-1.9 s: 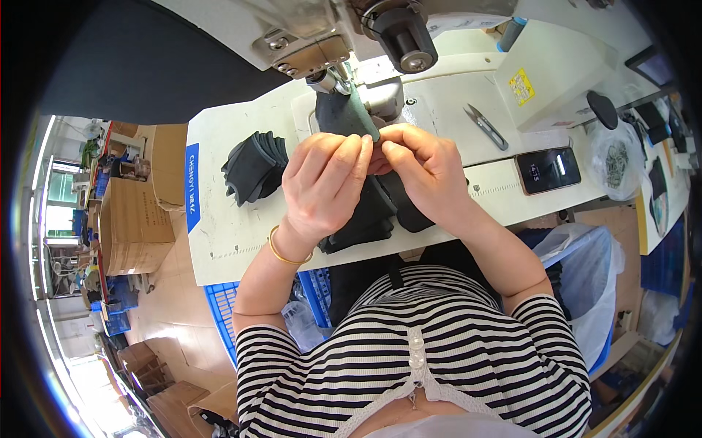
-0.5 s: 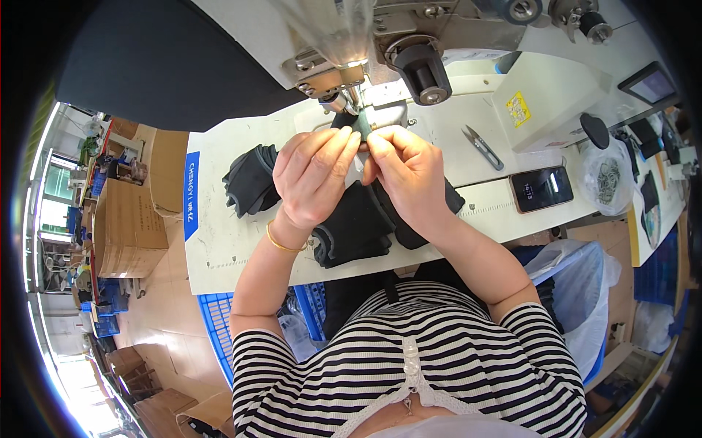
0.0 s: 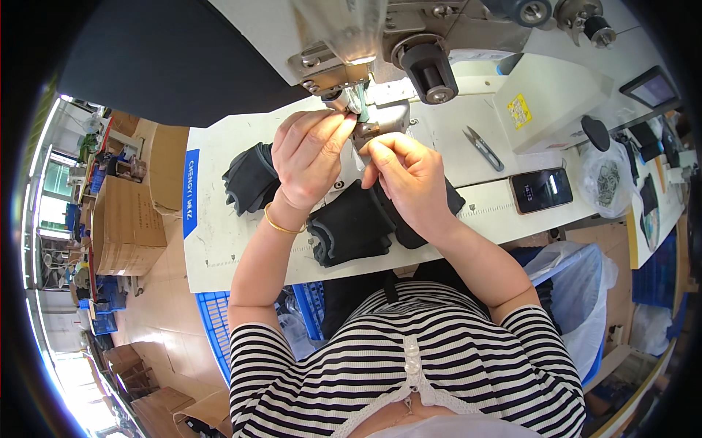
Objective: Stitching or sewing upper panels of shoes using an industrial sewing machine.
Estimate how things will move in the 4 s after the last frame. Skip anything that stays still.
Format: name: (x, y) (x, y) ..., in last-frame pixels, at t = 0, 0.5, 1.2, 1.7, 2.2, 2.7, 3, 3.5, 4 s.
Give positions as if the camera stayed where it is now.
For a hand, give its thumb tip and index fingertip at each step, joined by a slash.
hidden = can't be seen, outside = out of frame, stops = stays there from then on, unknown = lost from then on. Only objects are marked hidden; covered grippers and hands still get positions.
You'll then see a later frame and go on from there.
black shoe panel with grey edging: (353, 114) (349, 107) (347, 115) (348, 119) (335, 126) (250, 175) (243, 177) stops
plain black lining piece: (415, 224) (415, 224) (415, 224) (415, 224) (415, 224) (415, 224) (415, 224) (398, 212) (403, 213)
left hand: (340, 139)/(349, 119) (334, 126)/(346, 108) (340, 123)/(345, 111) (340, 120)/(343, 110) (337, 128)/(332, 109) (241, 198)/(240, 174) (353, 200)/(342, 183) (358, 201)/(348, 194) (352, 203)/(348, 197)
right hand: (373, 150)/(364, 158) (372, 154)/(363, 163) (370, 167)/(362, 178) (370, 180)/(365, 191) (390, 196)/(388, 194) (427, 196)/(442, 165) (426, 192)/(439, 169) (428, 190)/(433, 170) (441, 178)/(443, 172)

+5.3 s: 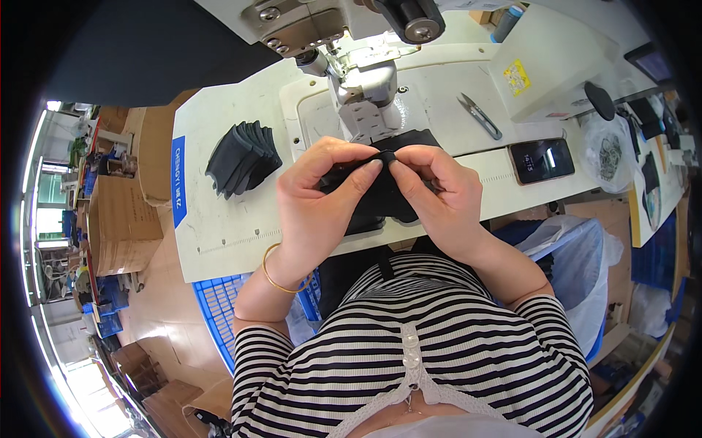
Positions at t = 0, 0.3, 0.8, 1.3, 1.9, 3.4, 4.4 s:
black shoe panel with grey edging: (375, 192) (379, 189) (352, 161) (329, 133) (328, 126) (319, 116) (331, 100)
plain black lining piece: (401, 204) (406, 201) (370, 197) (337, 194) (334, 183) (320, 166) hidden
left hand: (373, 169)/(372, 156) (375, 166)/(373, 155) (337, 124)/(334, 114) (332, 88)/(333, 83) (331, 89)/(329, 82) (317, 73)/(317, 63) (343, 130)/(334, 102)
right hand: (394, 172)/(394, 163) (396, 170)/(395, 160) (393, 169)/(390, 163) (385, 128)/(378, 132) (381, 125)/(375, 130) (372, 127)/(364, 127) (361, 119)/(357, 114)

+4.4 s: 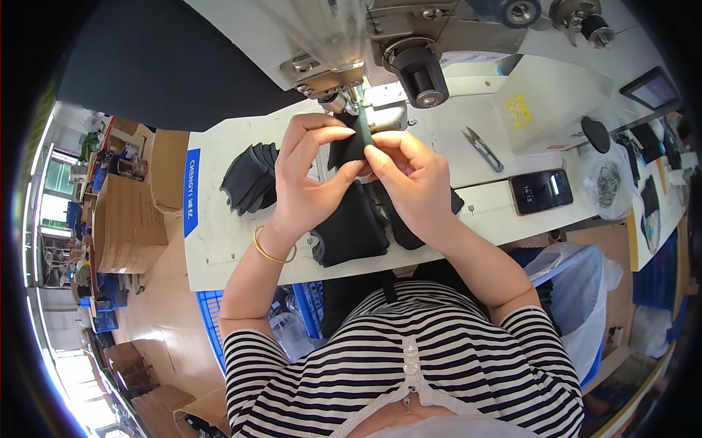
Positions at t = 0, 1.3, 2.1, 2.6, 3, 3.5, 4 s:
black shoe panel with grey edging: (349, 142) (355, 131) (351, 127) (352, 119) (349, 109) (345, 118) (347, 119)
left hand: (355, 162)/(348, 136) (361, 176)/(368, 152) (343, 156)/(356, 142) (342, 151)/(351, 126) (339, 133)/(345, 116) (339, 124)/(341, 111) (340, 121)/(342, 112)
right hand: (372, 153)/(368, 147) (380, 154)/(377, 164) (373, 146)/(368, 161) (371, 139)/(364, 151) (368, 147)/(362, 159) (359, 157)/(355, 171) (353, 168)/(350, 182)

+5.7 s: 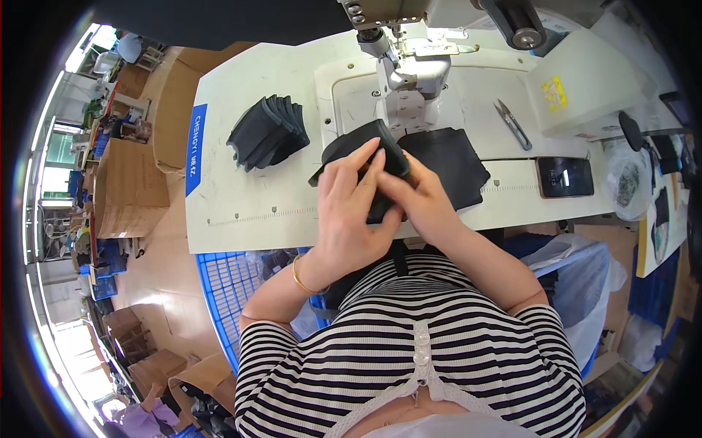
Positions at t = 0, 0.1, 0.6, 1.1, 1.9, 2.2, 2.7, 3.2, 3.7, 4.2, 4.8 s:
black shoe panel with grey edging: (362, 153) (372, 163) (274, 127) (259, 128) stops
black shoe panel with grey edging: (378, 206) (378, 206) (378, 206) (378, 206) (376, 188) (376, 185) (389, 193) (289, 176) (365, 199) (408, 202) (418, 196)
plain black lining piece: (448, 165) (448, 165) (448, 165) (448, 165) (434, 171) (435, 170) (436, 171) (440, 170) (434, 169) (420, 164) (431, 213)
left hand: (372, 192)/(373, 155) (357, 169)/(341, 139) (252, 119)/(252, 109) (378, 155)/(366, 135) (376, 161)/(366, 158) (364, 158)/(365, 155) (385, 153)/(385, 151) (290, 123)/(305, 138) (364, 161)/(365, 156) (388, 189)/(384, 179) (409, 174)/(398, 165)
right hand: (379, 180)/(373, 153) (396, 170)/(383, 153) (448, 153)/(461, 133) (451, 153)/(464, 132) (458, 157)/(468, 141) (463, 155)/(473, 140) (457, 148)/(458, 142) (378, 248)/(371, 222) (451, 186)/(460, 168) (436, 163)/(434, 150) (431, 183)/(430, 169)

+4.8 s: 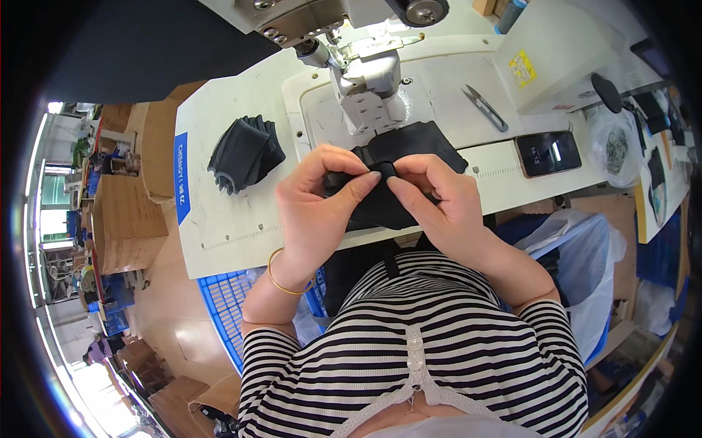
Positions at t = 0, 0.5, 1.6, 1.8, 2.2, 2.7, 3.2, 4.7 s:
black shoe panel with grey edging: (375, 200) (381, 203) (339, 145) (337, 131) (337, 128) (333, 123) (335, 117) (324, 99)
plain black lining piece: (404, 212) (403, 218) (354, 199) (350, 187) (347, 184) (337, 177) (348, 169) (330, 139)
left hand: (374, 178)/(362, 171) (380, 178)/(377, 167) (332, 94)/(333, 88) (332, 79)/(333, 74) (330, 79)/(329, 73) (324, 71)/(323, 66) (324, 77)/(323, 64) (299, 44)/(301, 31)
right hand: (397, 183)/(395, 169) (398, 184)/(398, 172) (382, 135)/(376, 140) (382, 118)/(373, 126) (380, 114)/(371, 121) (376, 109)/(368, 117) (383, 125)/(369, 130) (359, 97)/(349, 101)

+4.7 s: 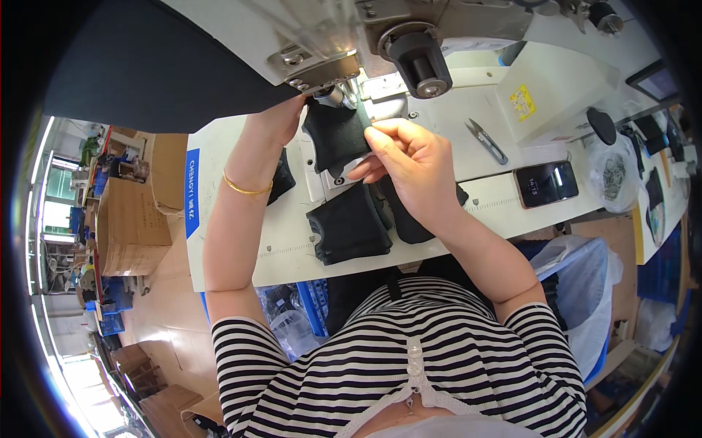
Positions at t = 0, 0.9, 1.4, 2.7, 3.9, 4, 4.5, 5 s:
black shoe panel with grey edging: (337, 135) (353, 127) (354, 124) (356, 122) (352, 115) (349, 114) stops
left hand: (314, 77)/(316, 63) (351, 137)/(347, 128) (351, 168)/(362, 140) (351, 157)/(358, 134) (339, 134)/(353, 125) (338, 132)/(353, 123) (333, 122)/(341, 110) (334, 121)/(341, 106)
right hand: (369, 135)/(360, 136) (378, 142)/(368, 144) (384, 142)/(369, 150) (377, 143)/(374, 156) (377, 134)/(366, 144) (378, 136)/(367, 145) (374, 145)/(365, 153) (368, 153)/(358, 158)

